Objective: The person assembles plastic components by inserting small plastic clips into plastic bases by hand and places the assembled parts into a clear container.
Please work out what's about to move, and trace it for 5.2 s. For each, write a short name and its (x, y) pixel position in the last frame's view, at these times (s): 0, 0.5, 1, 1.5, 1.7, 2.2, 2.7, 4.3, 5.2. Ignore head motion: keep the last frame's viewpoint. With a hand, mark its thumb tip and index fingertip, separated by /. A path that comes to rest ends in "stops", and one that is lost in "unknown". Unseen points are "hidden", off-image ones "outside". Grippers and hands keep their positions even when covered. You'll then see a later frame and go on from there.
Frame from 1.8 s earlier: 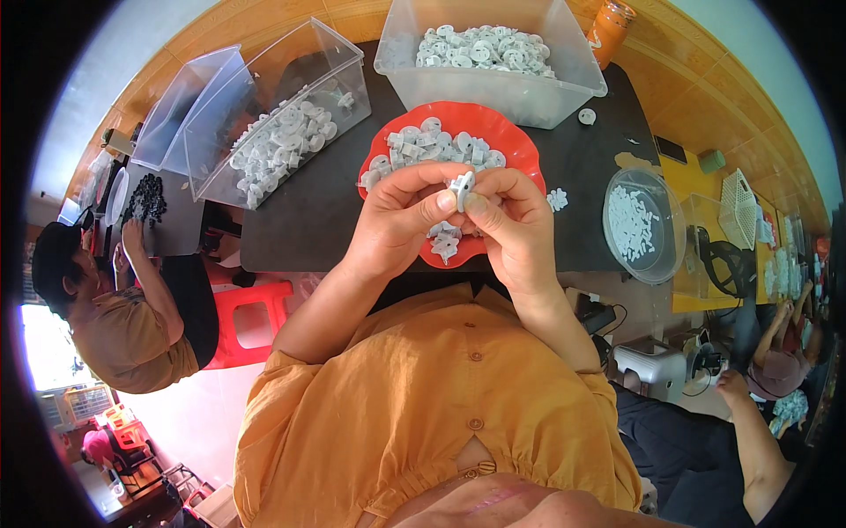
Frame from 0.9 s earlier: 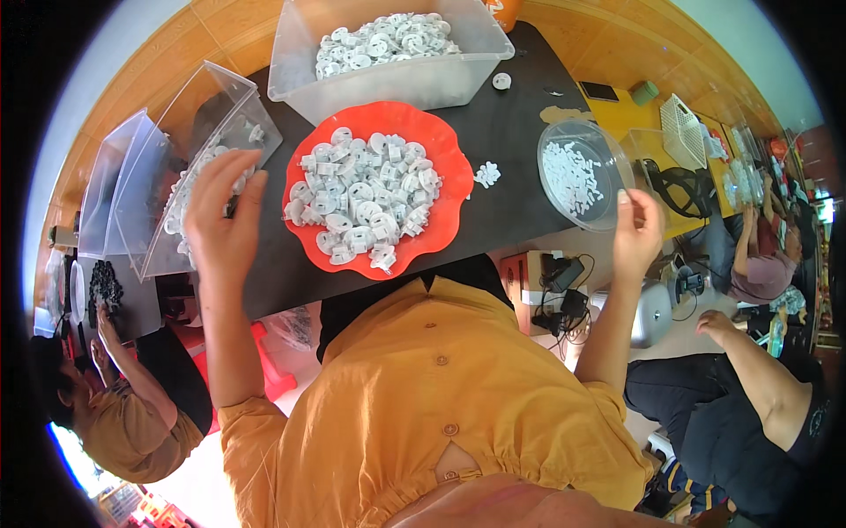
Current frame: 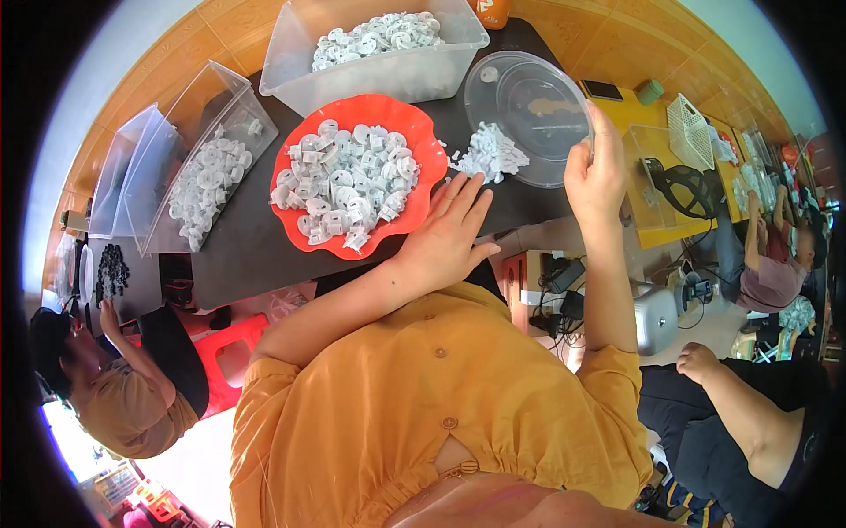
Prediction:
round clear plastic container: (529, 119) (553, 118) (547, 113) stops
pile of small white clips: (493, 152) (477, 158) stops
round white plastic base: hidden hidden hidden hidden hidden (359, 138) (355, 156) (348, 159) hidden
small white plastic clip: hidden hidden hidden (517, 219) (517, 214) (371, 151) (359, 150) hidden hidden
left hand: (492, 248)/(485, 194) (475, 247)/(463, 193) (469, 270)/(471, 219) (373, 142)/(377, 128) (376, 152)/(378, 137) (333, 132)/(362, 122) (332, 152)/(357, 146) (318, 155)/(338, 154) (402, 182)/(404, 167)
right hand: (590, 144)/(591, 105) (590, 142)/(607, 127) (511, 190)/(512, 177) (527, 231)/(524, 222) (523, 220)/(522, 214) (384, 161)/(379, 151) (369, 150)/(367, 143) (374, 157)/(369, 152) (493, 240)/(488, 232)

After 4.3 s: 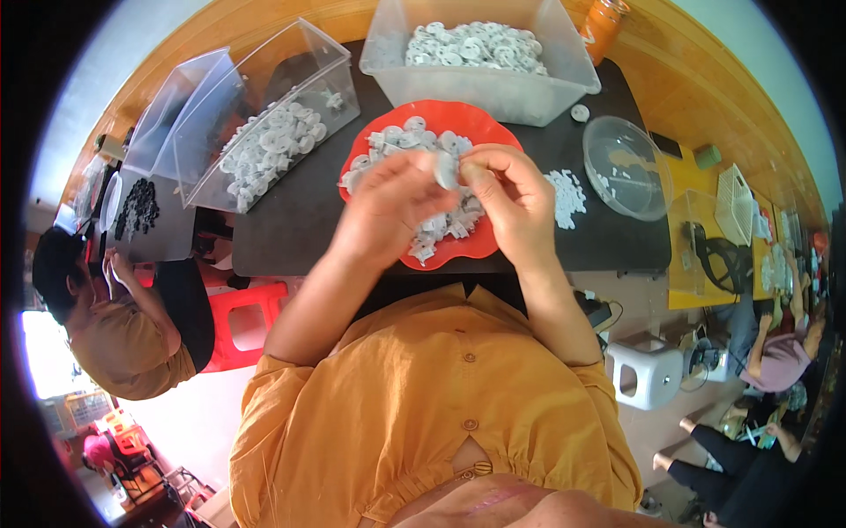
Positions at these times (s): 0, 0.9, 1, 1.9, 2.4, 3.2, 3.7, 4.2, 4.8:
round white plastic base: hidden hidden hidden (436, 165) (437, 172) (450, 175) (445, 171) (450, 176) hidden
small white plastic clip: hidden (539, 268) (541, 269) (447, 172) hidden hidden hidden hidden hidden
left hand: (417, 156)/(437, 160) (481, 200)/(486, 185) (478, 204)/(484, 188) (410, 158)/(435, 148) (418, 157)/(435, 159) (425, 157)/(448, 165) (423, 156)/(444, 165) (421, 161)/(441, 166) (264, 82)/(249, 64)
right hand: (472, 174)/(468, 167) (551, 277)/(549, 270) (553, 273)/(553, 266) (459, 174)/(459, 168) (455, 183)/(455, 175) (460, 182)/(466, 179) (458, 177)/(458, 178) (469, 179)/(469, 172) (547, 253)/(557, 233)

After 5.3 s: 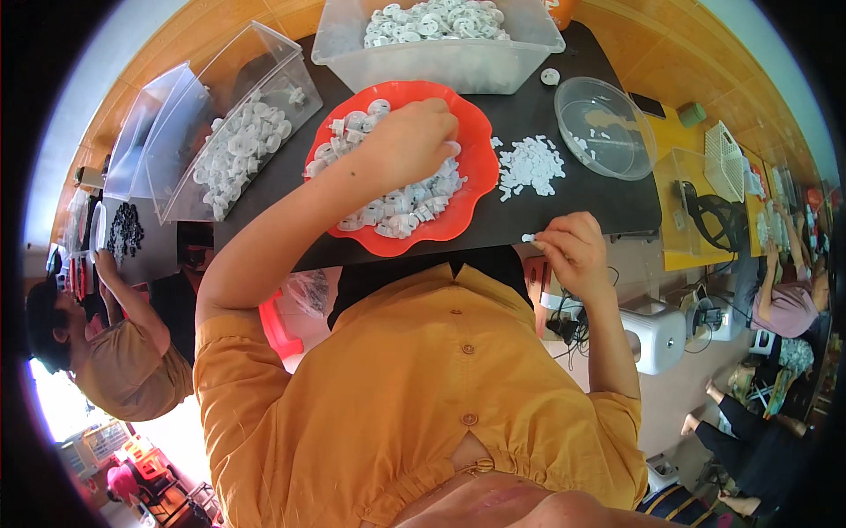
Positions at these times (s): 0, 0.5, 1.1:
round white plastic base: (452, 148) (408, 153) (447, 162)
small white plastic clip: (527, 238) (525, 240) (524, 177)
left hand: (452, 149)/(447, 137) (395, 127)/(413, 126) (422, 158)/(448, 141)
right hand: (545, 245)/(544, 238) (536, 235)/(537, 234) (520, 184)/(517, 178)

